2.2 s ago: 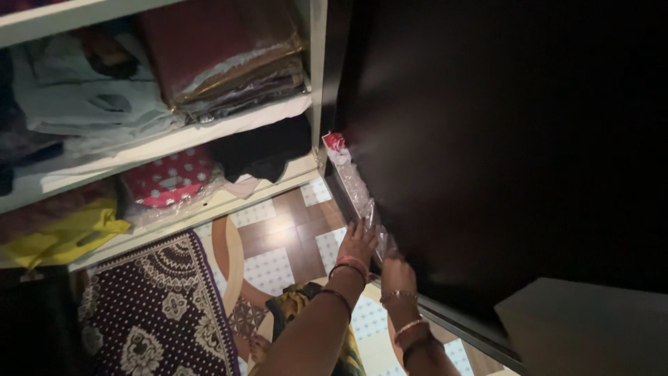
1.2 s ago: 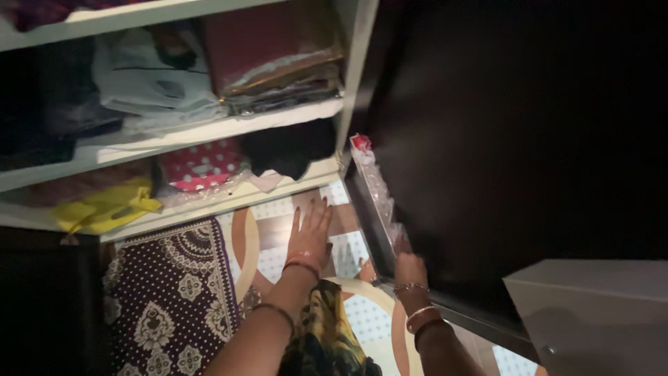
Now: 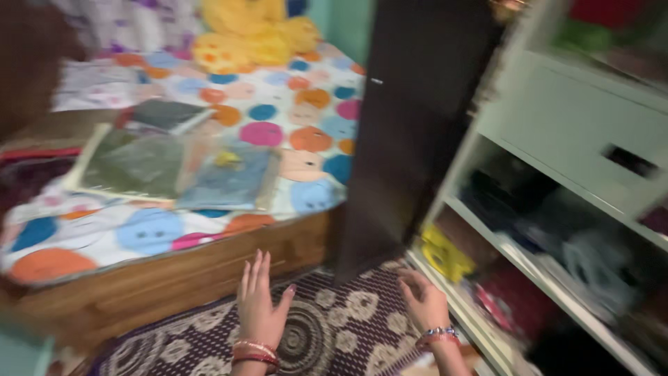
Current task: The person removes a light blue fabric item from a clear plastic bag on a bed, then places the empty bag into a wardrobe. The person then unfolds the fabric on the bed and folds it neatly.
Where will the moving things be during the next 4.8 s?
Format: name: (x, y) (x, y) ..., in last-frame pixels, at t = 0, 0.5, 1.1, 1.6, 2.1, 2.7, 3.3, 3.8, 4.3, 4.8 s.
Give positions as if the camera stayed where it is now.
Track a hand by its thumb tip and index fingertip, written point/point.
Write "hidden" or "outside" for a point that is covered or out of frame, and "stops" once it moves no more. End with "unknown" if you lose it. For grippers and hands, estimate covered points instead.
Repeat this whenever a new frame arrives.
light blue saree with silver stripes: (228, 180) (228, 180) (228, 180) (228, 180) (228, 180) (228, 184) (237, 186) (257, 177) (276, 159) (303, 130)
light blue blouse with silver trim: (228, 178) (228, 178) (228, 178) (228, 178) (228, 178) (230, 184) (240, 188) (263, 179) (286, 161) (313, 132)
clear plastic bag with gold trim and bow: (230, 178) (230, 178) (230, 178) (230, 178) (230, 178) (227, 181) (235, 183) (242, 184) (232, 183) (225, 176)
left hand: (292, 288)/(265, 252) (105, 276)/(72, 251) (52, 206)/(32, 188) (110, 177)/(107, 165) (193, 176)/(195, 162) (189, 168)/(187, 170) (195, 188)/(193, 194) (205, 181)/(202, 186) (201, 182)/(201, 187) (199, 187)/(204, 186)
right hand: (402, 283)/(401, 271) (263, 229)/(260, 223) (250, 206)/(256, 206) (253, 199)/(253, 201) (253, 198)/(264, 199) (246, 199)/(255, 205) (254, 193)/(257, 196) (276, 175)/(281, 179) (291, 154)/(302, 159) (314, 119)/(332, 127)

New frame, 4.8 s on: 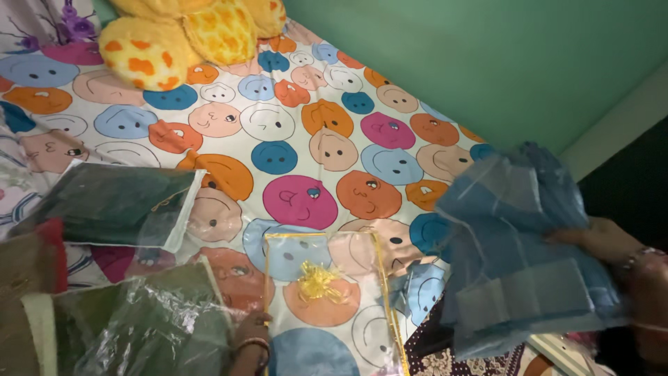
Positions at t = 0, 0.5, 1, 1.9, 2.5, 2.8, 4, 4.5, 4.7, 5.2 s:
light blue saree with silver stripes: (527, 256) (386, 266) (338, 306) (335, 310) (335, 310) (335, 310) (335, 310) (335, 310) (343, 308) (344, 301)
light blue blouse with silver trim: (530, 251) (393, 248) (344, 300) (346, 301) (351, 298) (348, 300) outside outside outside outside
clear plastic bag with gold trim and bow: (329, 305) (341, 323) stops
left hand: (267, 319)/(274, 313) (278, 306)/(283, 306) (292, 328)/(285, 323) (331, 325)/(310, 297) (333, 326)/(332, 297) (335, 317)/(317, 317) outside (124, 345)/(119, 335) (182, 338)/(183, 322) (390, 375)/(363, 311)
right hand: (544, 237)/(557, 238) (427, 253)/(420, 244) (386, 311)/(398, 298) (382, 322)/(388, 312) (385, 322)/(389, 312) (395, 320)/(394, 313) (392, 324)/(390, 317) (401, 338)/(406, 334) (391, 346)/(410, 342) (383, 321)/(396, 302)

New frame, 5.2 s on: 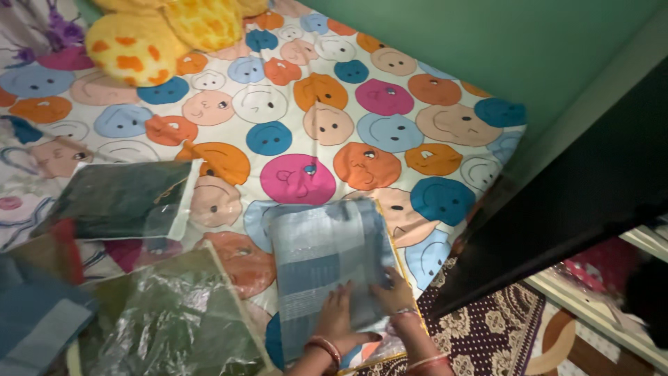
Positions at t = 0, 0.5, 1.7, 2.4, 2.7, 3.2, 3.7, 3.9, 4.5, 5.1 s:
light blue saree with silver stripes: (332, 272) (338, 269) (276, 285) (273, 277) (276, 280) (284, 278) (308, 272) (313, 277) (303, 275) (308, 268)
left hand: (376, 337)/(348, 279) (327, 281)/(318, 266) (161, 344)/(122, 325) (233, 252)/(219, 245) (164, 283)/(155, 283) (179, 312)/(155, 301) (221, 322)/(211, 311) (208, 307)/(208, 302) (213, 288)/(219, 284) (216, 271)/(222, 263)
right hand: (371, 287)/(384, 268) (386, 276)/(385, 272) (375, 281)/(387, 273) (250, 299)/(245, 285) (314, 274)/(314, 266) (359, 264)/(366, 262) (373, 276)/(391, 263) (312, 295)/(323, 274) (216, 302)/(238, 278) (204, 261)/(225, 254)

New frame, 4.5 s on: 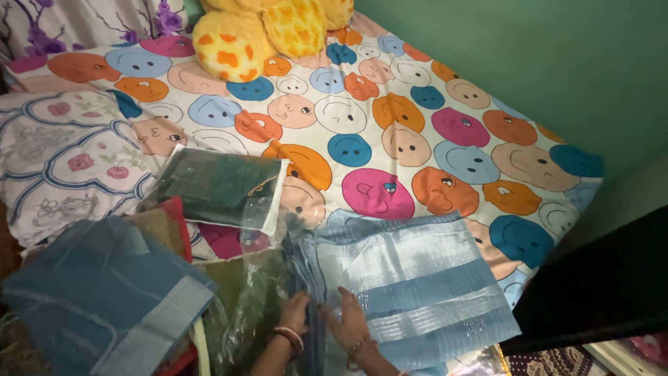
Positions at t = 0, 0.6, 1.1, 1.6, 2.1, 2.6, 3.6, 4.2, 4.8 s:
light blue saree with silver stripes: (397, 295) (402, 287) (397, 286) (398, 285) (400, 282) (395, 280) (397, 281) stops
left hand: (307, 292)/(308, 287) (309, 274)/(311, 267) (306, 273)/(307, 266) (306, 266)/(306, 268) (309, 251)/(307, 249) (336, 241)/(334, 229) (318, 293)/(300, 285) (309, 301)/(305, 296) (320, 273)/(308, 263)
right hand: (323, 309)/(342, 287) (313, 265)/(328, 260) (319, 267)/(330, 254) (330, 274)/(333, 249) (309, 274)/(319, 251) (345, 266)/(358, 256) (358, 265)/(366, 246) (319, 292)/(327, 279) (351, 285)/(355, 275)

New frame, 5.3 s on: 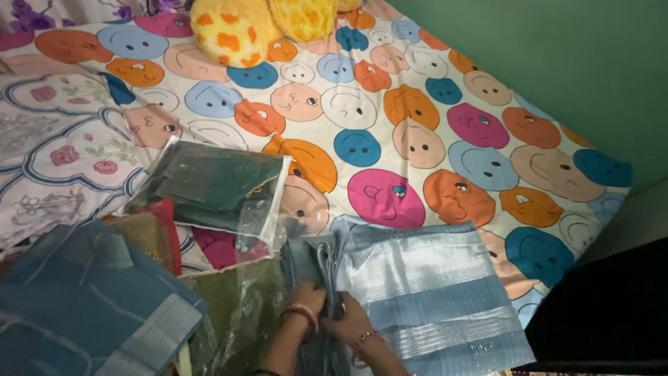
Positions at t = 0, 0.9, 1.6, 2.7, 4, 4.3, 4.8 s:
light blue saree with silver stripes: (402, 301) (403, 305) (409, 315) (409, 312) (408, 309) (408, 308) (402, 309)
left hand: (326, 289)/(319, 288) (338, 357)/(350, 350) outside (297, 307)/(295, 296) (301, 286)/(297, 285) (311, 274)/(308, 271) (310, 301)/(299, 295)
right hand: (325, 321)/(337, 299) (383, 303)/(394, 288) (330, 313)/(336, 288) (329, 314)/(335, 298) (333, 316)/(343, 293) (314, 319)/(332, 291) (341, 301)/(355, 288)

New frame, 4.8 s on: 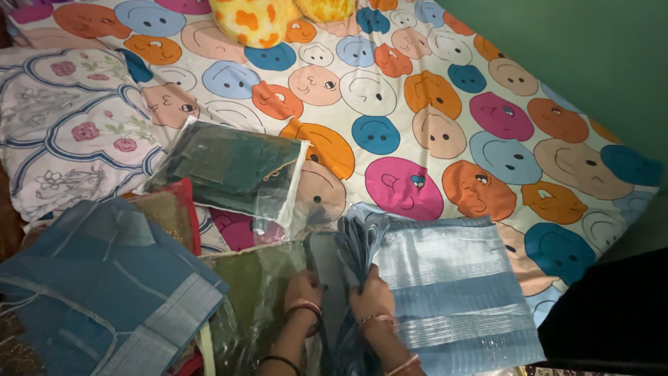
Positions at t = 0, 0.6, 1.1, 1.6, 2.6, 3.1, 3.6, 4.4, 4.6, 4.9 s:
light blue saree with silver stripes: (417, 298) (416, 297) (412, 298) (420, 296) (374, 292) (366, 303) (369, 301) (385, 299) (383, 262) (440, 266)
left hand: (324, 285)/(313, 279) (331, 281)/(320, 281) (319, 285)/(300, 269) (405, 353)/(410, 314) (340, 242)/(344, 243) (319, 274)/(296, 265) (334, 295)/(317, 310) (374, 265)/(375, 270) (390, 241)/(382, 254) (456, 266)/(455, 251)
right hand: (357, 287)/(371, 275) (324, 313)/(329, 277) (500, 300)/(522, 298) (513, 315)/(516, 316) (368, 331)/(378, 283) (328, 341)/(335, 301) (323, 346)/(334, 324) (357, 328)/(383, 294) (403, 289)/(412, 270) (499, 294)/(488, 268)

